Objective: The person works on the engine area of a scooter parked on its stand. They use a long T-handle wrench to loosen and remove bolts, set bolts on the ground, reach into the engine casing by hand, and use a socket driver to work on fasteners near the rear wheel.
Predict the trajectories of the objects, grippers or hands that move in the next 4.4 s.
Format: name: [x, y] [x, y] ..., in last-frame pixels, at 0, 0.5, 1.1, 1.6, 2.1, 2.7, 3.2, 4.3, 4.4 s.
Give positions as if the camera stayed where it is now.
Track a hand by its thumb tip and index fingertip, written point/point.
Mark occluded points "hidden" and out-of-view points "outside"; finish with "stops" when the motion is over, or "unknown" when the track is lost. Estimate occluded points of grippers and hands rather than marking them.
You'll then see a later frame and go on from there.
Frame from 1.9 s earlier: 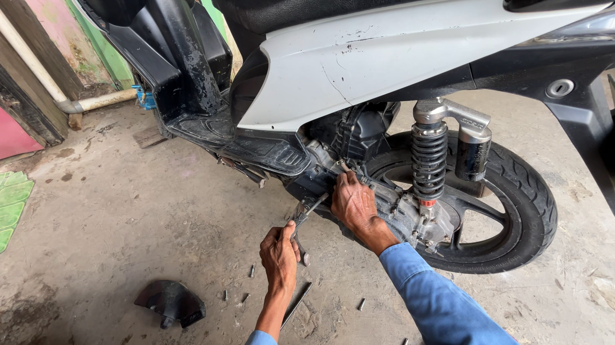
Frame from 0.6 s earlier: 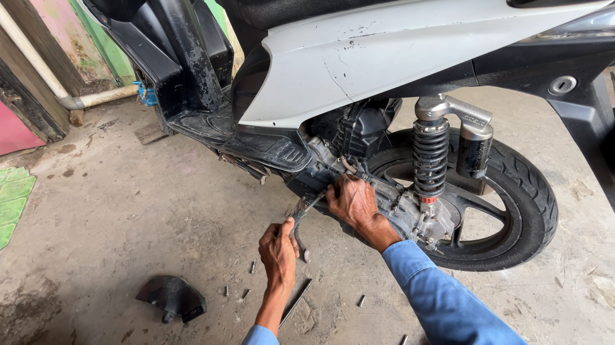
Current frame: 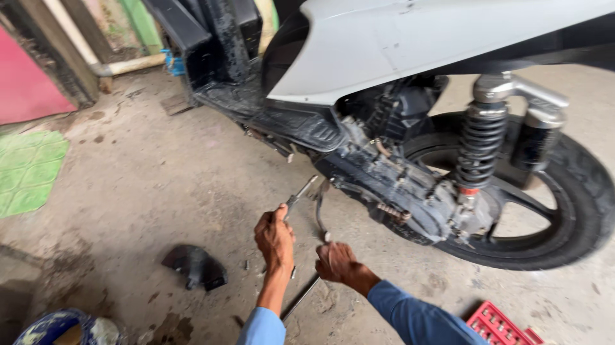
metal socket wrench: [291, 202] [288, 206] [335, 188] [376, 207] [377, 211] [379, 205] stops
left hand: [281, 203]/[285, 221] [278, 207]/[284, 226] [318, 200]/[324, 214] [371, 214]/[367, 218] [380, 221]/[371, 226] [373, 210]/[371, 216] [372, 208]/[370, 219] [369, 202]/[378, 222] [367, 201]/[379, 220]
right hand: [322, 254]/[328, 255] [305, 256]/[316, 258] [334, 203]/[325, 215] [376, 213]/[362, 222] [383, 220]/[371, 224] [379, 212]/[368, 215] [379, 209]/[362, 213] [377, 206]/[365, 212] [377, 204]/[365, 210]

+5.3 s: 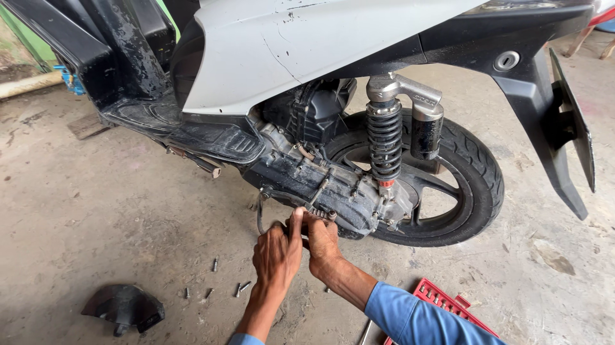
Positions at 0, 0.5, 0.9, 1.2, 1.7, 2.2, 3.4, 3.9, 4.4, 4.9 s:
left hand: [300, 211]/[288, 239] [300, 225]/[287, 228] [283, 211]/[298, 235] [279, 217]/[296, 237] [305, 229]/[293, 233] [299, 218]/[301, 242] [296, 218]/[301, 244] [301, 224]/[297, 235] [294, 217]/[293, 226] [304, 223]/[289, 224]
right hand: [305, 212]/[296, 218] [300, 204]/[302, 222] [308, 213]/[302, 223] [304, 211]/[299, 225] [298, 208]/[300, 224] [309, 209]/[292, 221] [308, 209]/[303, 223] [301, 214]/[293, 229] [311, 230]/[302, 232] [305, 213]/[299, 226]

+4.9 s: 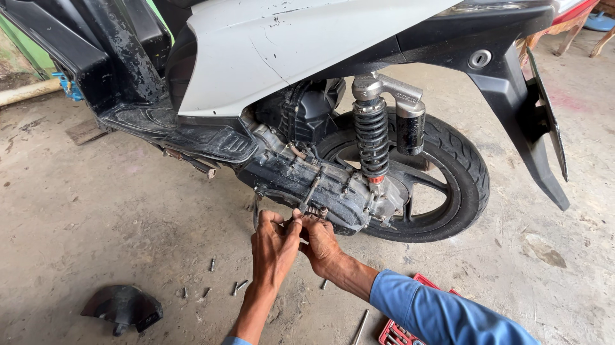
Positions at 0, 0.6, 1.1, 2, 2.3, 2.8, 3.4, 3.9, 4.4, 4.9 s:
metal socket wrench: [302, 208] [299, 210] [300, 209] [300, 210] [299, 212] [298, 212] [298, 213] [290, 214] [288, 213] [300, 210]
left hand: [296, 220]/[283, 222] [287, 213]/[299, 233] [294, 230]/[286, 235] [291, 220]/[290, 233] [285, 218]/[285, 225] [289, 220]/[290, 228] [293, 222]/[294, 231] [273, 211]/[275, 221] [271, 209]/[275, 222] [293, 216]/[285, 228]
right hand: [298, 211]/[293, 223] [301, 213]/[299, 226] [293, 209]/[291, 224] [302, 209]/[296, 223] [299, 209]/[293, 227] [299, 211]/[290, 219] [299, 211]/[289, 222] [282, 231]/[285, 235] [286, 221]/[289, 233] [297, 211]/[292, 226]

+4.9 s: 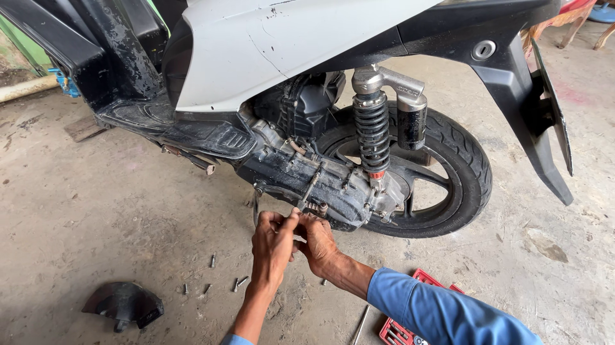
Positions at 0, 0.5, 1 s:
left hand: [293, 213]/[285, 224] [288, 217]/[298, 229] [296, 218]/[295, 228]

